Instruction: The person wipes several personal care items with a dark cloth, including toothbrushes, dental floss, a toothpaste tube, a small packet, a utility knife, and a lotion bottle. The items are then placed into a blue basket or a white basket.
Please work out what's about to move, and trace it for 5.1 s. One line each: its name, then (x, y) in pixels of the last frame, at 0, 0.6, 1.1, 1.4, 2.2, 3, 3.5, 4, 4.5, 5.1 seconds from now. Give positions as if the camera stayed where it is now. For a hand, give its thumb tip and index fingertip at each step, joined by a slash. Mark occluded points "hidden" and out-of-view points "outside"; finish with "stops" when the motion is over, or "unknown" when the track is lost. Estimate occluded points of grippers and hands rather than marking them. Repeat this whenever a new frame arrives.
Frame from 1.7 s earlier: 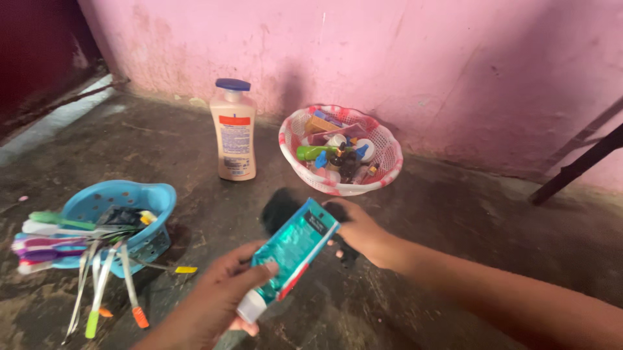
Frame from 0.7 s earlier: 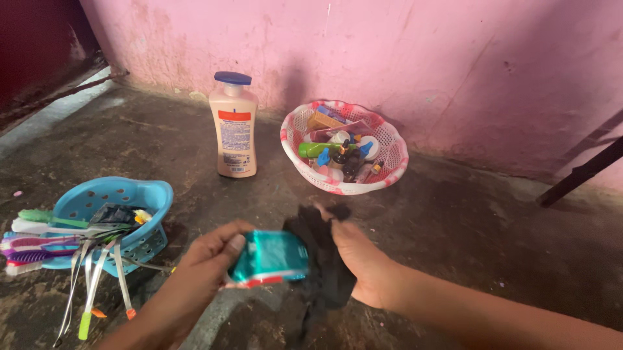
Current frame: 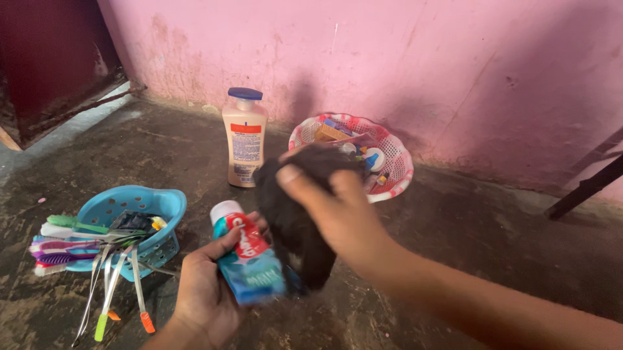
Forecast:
teal and red toothpaste tube: (247, 256) (222, 268) (300, 309) (204, 158) (116, 202) (131, 225) (131, 147) stops
black cloth: (300, 209) (305, 274) (280, 250) (295, 291) (290, 257) (290, 258) (270, 235) (210, 219) (215, 177) (273, 170)
blue basket of toothbrushes: (130, 231) (130, 231) (130, 231) (130, 231) (130, 231) (130, 231) (130, 231) (127, 230) (156, 176) (149, 151)
left hand: (232, 228)/(254, 219) (229, 235)/(249, 222) (288, 315)/(292, 291) (215, 182)/(226, 144) (110, 188)/(105, 168) (140, 211)/(115, 190) (75, 201)/(70, 177) (52, 238)/(91, 245) (99, 190)/(125, 187) (116, 144)/(119, 140)
right hand: (286, 187)/(278, 191) (320, 272)/(290, 245) (265, 242)/(273, 253) (274, 241)/(270, 269) (280, 208)/(281, 230) (280, 212)/(280, 230) (252, 203)/(255, 204) (180, 196)/(195, 197) (200, 168)/(207, 162) (246, 154)/(248, 150)

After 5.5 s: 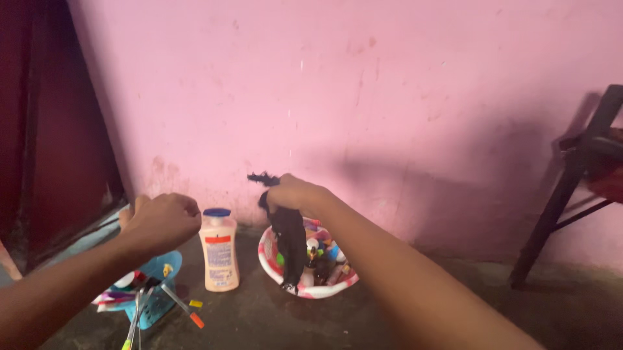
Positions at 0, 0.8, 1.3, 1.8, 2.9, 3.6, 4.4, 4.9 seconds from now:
black cloth: (287, 231) (286, 276) (276, 275) (269, 253) (246, 330) (258, 313) outside (233, 298)
peach lotion bottle with blue pump: (219, 252) (221, 263) (218, 255) (230, 337) (225, 344) outside outside (202, 331)
left hand: (200, 223)/(197, 219) (227, 250)/(225, 208) (224, 253)/(222, 230) (231, 328)/(235, 296) (229, 336)/(215, 320) (250, 295)/(237, 302) (213, 299)/(208, 312) (219, 260)/(208, 277)
right hand: (271, 207)/(277, 195) (272, 260)/(279, 240) (265, 267)/(269, 243) (257, 240)/(263, 209) (252, 316)/(259, 300) (281, 286)/(272, 280) (269, 299)/(269, 298) (212, 323)/(228, 303)

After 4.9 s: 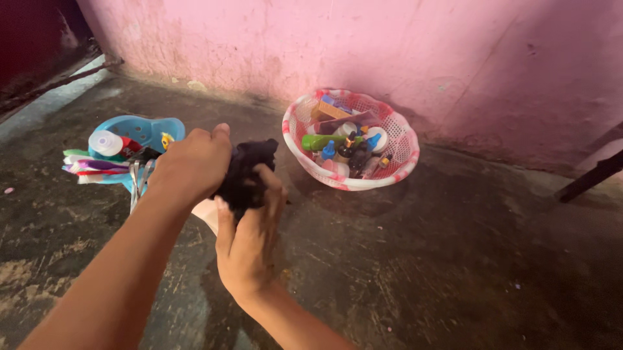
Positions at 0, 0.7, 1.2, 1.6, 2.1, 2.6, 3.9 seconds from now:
black cloth: (245, 175) (317, 225) (255, 268) (176, 259) (270, 294) (265, 225) (276, 281)
peach lotion bottle with blue pump: (207, 209) (247, 267) (178, 287) (147, 278) (211, 276) (251, 277) (235, 259)
left hand: (221, 127)/(207, 149) (252, 239)/(242, 210) (104, 263)/(133, 260) (137, 251)/(161, 253) (148, 234)/(170, 212) (233, 237)/(193, 183) (198, 191)/(200, 202)
right hand: (221, 204)/(239, 180) (322, 227)/(317, 191) (257, 269)/(255, 257) (189, 244)/(178, 236) (277, 266)/(281, 260) (269, 223)/(259, 202) (283, 262)/(285, 254)

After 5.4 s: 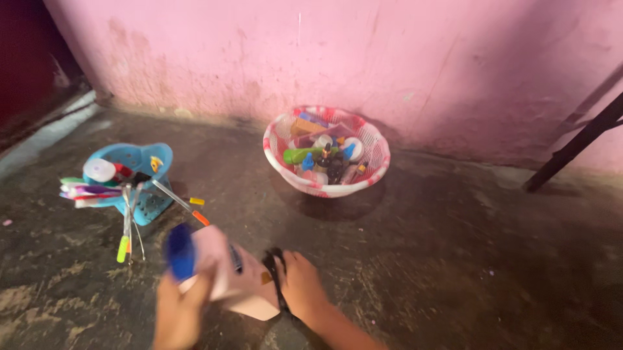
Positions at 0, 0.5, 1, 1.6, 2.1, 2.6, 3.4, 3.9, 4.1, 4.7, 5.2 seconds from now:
black cloth: (278, 280) (338, 205) (337, 264) stops
blue basket of toothbrushes: (131, 180) (131, 180) (131, 180) (131, 180) (131, 180) (131, 180) (131, 180) (129, 174) (140, 153) (155, 143) (155, 143)
peach lotion bottle with blue pump: (229, 275) (249, 263) (229, 176) (219, 129) (217, 120) (230, 116) stops
white and red mesh basket: (326, 151) (326, 151) (330, 143) (317, 158) (314, 160) (318, 152) (317, 158) stops
left hand: (212, 261)/(201, 264) (276, 256)/(214, 205) (250, 164)/(194, 138) (232, 114)/(186, 92) (227, 125)/(179, 86) (142, 156)/(163, 124) (40, 216)/(34, 224) (96, 189)/(121, 197) (112, 164)/(129, 166) (81, 169)/(57, 177) (204, 166)/(179, 148)
right hand: (273, 260)/(277, 259) (331, 179)/(323, 166) (291, 198)/(280, 180) (265, 202)/(256, 155) (265, 206)/(254, 155) (273, 208)/(261, 188) (194, 239)/(193, 220) (220, 201)/(219, 190) (225, 199)/(223, 190) (233, 212)/(226, 202) (297, 219)/(288, 208)

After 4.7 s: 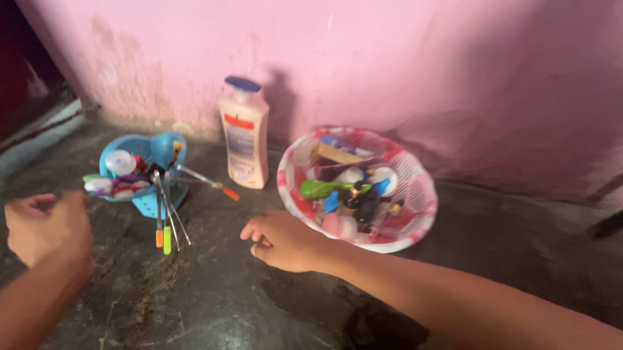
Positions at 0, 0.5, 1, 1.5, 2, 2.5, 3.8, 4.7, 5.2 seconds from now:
black cloth: (385, 329) (385, 329) (358, 328) (391, 329) (441, 344) (427, 315) (395, 266) (332, 272) (286, 257)
white and red mesh basket: (357, 189) (357, 189) (357, 189) (349, 186) (334, 220) (326, 216) (347, 218) (337, 212) (325, 209)
left hand: (78, 196)/(49, 204) (224, 203)/(193, 176) (298, 248)/(315, 199) (309, 259)/(331, 228) (319, 303)/(316, 283) (289, 289)/(301, 277) (386, 276)/(380, 261) (332, 285)/(314, 266) (250, 246)/(239, 229)
right hand: (256, 252)/(248, 238) (336, 271)/(325, 256) outside/(321, 322) (398, 333)/(364, 315) (394, 332)/(368, 304) (390, 293)/(376, 273) (402, 214)/(382, 216) (318, 257)/(315, 244) (285, 280)/(270, 252)

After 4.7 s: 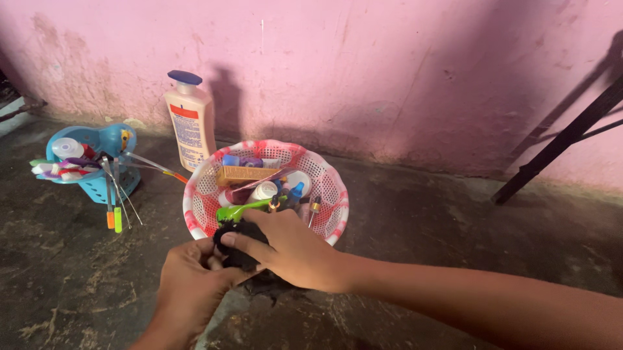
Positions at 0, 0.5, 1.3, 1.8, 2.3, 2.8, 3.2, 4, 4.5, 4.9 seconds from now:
black cloth: (245, 253) (207, 245) (384, 201) (351, 195) (361, 267) stops
white and red mesh basket: (266, 202) (263, 203) (262, 199) (268, 203) (266, 202) (265, 201) (267, 207) (272, 187) stops
dark dropper bottle with gold collar: (274, 205) (274, 205) (274, 205) (274, 205) (274, 205) (274, 205) (274, 205) (283, 191) (229, 275) (215, 253)
left hand: (258, 267)/(243, 253) (186, 243)/(177, 229) (193, 222)/(177, 201) (211, 224)/(194, 189) (224, 256)/(222, 227) (209, 275)/(230, 251) (239, 270)/(240, 269) (253, 268)/(274, 235) (267, 274)/(271, 235) (233, 254)/(223, 237)
right hand: (229, 240)/(234, 230) (210, 267)/(193, 242) (378, 199)/(367, 180) (347, 185)/(352, 172) (352, 267)/(351, 236) (310, 225)/(298, 211) (289, 211)/(284, 181) (295, 192)/(289, 184) (251, 272)/(240, 251) (259, 243)/(272, 231)

